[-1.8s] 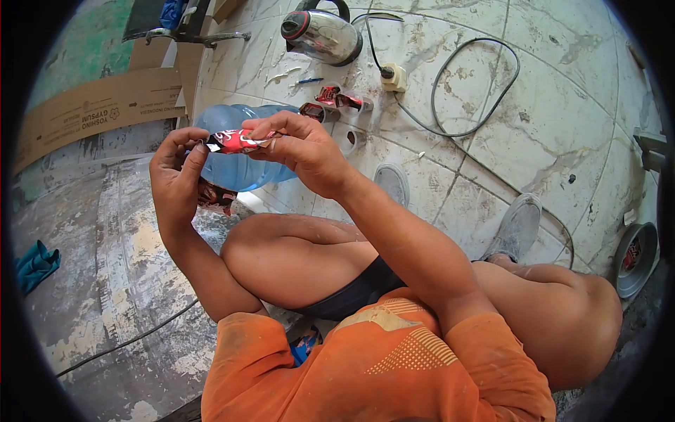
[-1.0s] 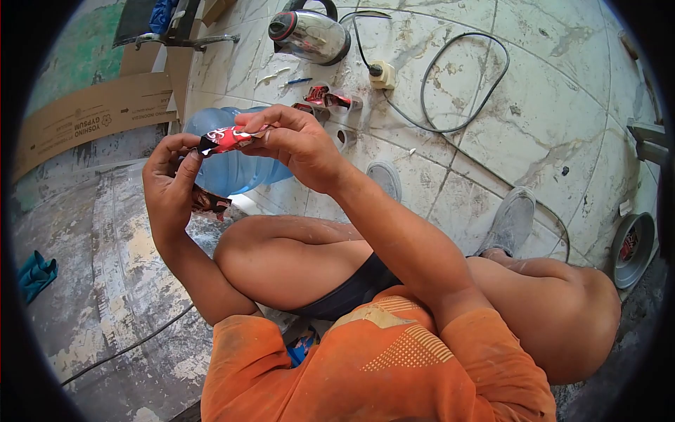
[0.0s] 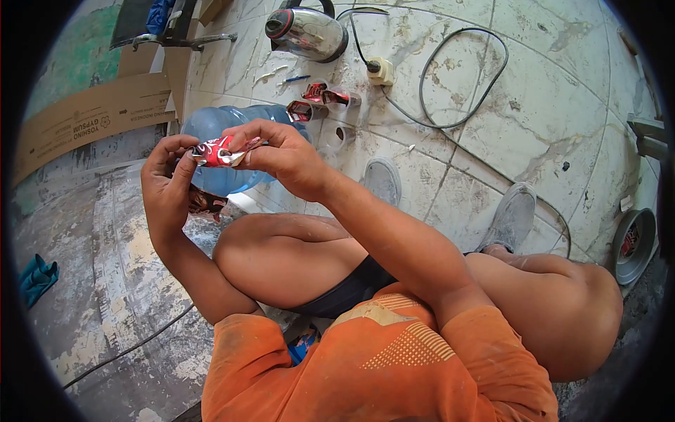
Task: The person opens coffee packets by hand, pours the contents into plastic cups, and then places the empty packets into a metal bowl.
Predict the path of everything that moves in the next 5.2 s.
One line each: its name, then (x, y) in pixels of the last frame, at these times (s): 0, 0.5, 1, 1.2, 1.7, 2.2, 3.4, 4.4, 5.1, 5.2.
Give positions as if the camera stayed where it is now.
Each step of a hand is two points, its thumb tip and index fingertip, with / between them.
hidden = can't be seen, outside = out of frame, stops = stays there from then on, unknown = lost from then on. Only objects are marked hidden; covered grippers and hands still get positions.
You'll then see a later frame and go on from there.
red and black coffee packet: (221, 153) (233, 129) (272, 90) (281, 95) (336, 120) (324, 128) (290, 165) (302, 147) (301, 155) (298, 161)
red and black coffee packet: (206, 202) (213, 208) (190, 193) (192, 218) (323, 203) (307, 212) hidden hidden hidden hidden
clear plastic cup: hidden hidden (319, 164) (319, 164) (319, 164) (304, 175) (281, 171) (293, 160) (294, 163) (291, 167)
left hand: (193, 151)/(194, 141) (201, 150)/(203, 139) (160, 134)/(171, 139) (192, 166)/(195, 165) (325, 179)/(321, 162) (317, 187)/(311, 184) (309, 175)/(273, 137) (319, 174)/(288, 127) (318, 169)/(284, 128) (317, 168)/(278, 129)
right hand: (242, 158)/(230, 148) (268, 121)/(253, 113) (313, 84)/(291, 73) (317, 90)/(297, 81) (357, 117)/(347, 110) (340, 122)/(332, 118) (302, 186)/(287, 175) (312, 149)/(303, 140) (312, 172)/(301, 168) (311, 179)/(296, 177)

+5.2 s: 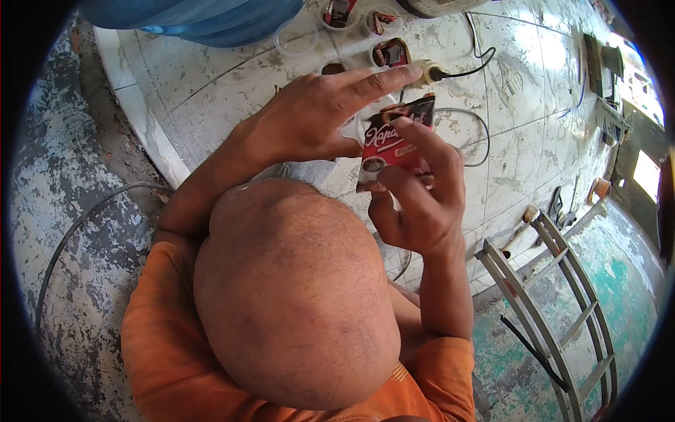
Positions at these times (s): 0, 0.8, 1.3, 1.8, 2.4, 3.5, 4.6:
red and black coffee packet: (395, 145) (435, 153) (401, 146) (443, 157) (409, 163) (550, 252) hidden
red and black coffee packet: hidden hidden hidden hidden hidden (326, 155) (264, 143)
clear plastic cup: (362, 124) (378, 119) (368, 128) (374, 131) (373, 135) (361, 114) (277, 105)
left hand: (375, 153)/(418, 74) (378, 160)/(417, 68) (385, 161)/(426, 74) (372, 165)/(429, 80) (374, 173)/(427, 84) (349, 146)/(339, 101) (282, 115)/(272, 102)
right hand: (387, 183)/(386, 173) (416, 196)/(417, 191) (391, 203)/(393, 202) (433, 209)/(427, 207) (394, 213)/(401, 213) (559, 275)/(559, 269) (476, 235)/(480, 219)

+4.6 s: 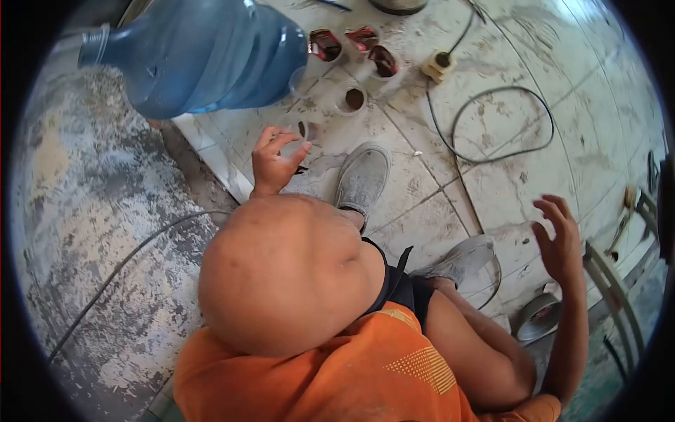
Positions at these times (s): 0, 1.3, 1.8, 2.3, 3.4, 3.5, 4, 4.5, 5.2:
red and black coffee packet: (298, 170) (321, 161) (302, 125) (284, 92) (344, 116) (346, 118) (372, 118) (398, 119) (389, 121)
clear plastic cup: (298, 138) (336, 113) stops
left hand: (308, 145)/(297, 138) (329, 141)/(324, 108) (300, 90)/(299, 67) (322, 68)/(326, 69) (356, 122)/(353, 108) (355, 126)/(351, 112) (381, 124)/(376, 121) (368, 122)/(366, 110) (373, 120)/(369, 110)
right hand: (540, 226)/(539, 204) (376, 120)/(373, 102) (393, 123)/(398, 102) (423, 115)/(431, 97) (371, 115)/(371, 114) (368, 114)/(368, 111) (407, 98)/(397, 106) (563, 186)/(562, 190) (571, 283)/(581, 272)

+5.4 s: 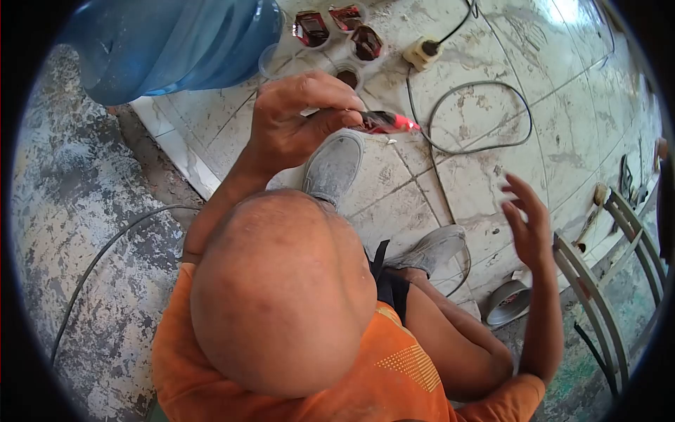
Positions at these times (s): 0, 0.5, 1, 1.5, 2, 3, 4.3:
red and black coffee packet: (380, 122) (288, 94) (281, 77) (275, 68) (267, 67) (265, 62) (262, 63)
left hand: (356, 120)/(353, 105) (265, 68)/(267, 69) (255, 79)/(260, 78) (255, 82)/(258, 77) (254, 81)/(256, 76) (253, 82)/(250, 73) (248, 78)/(247, 72)
right hand: (504, 206)/(507, 174) (315, 87)/(312, 95) (303, 61)/(302, 69) (299, 51)/(299, 57) (289, 51)/(285, 45) (290, 44)/(285, 36) (281, 46)/(279, 37)

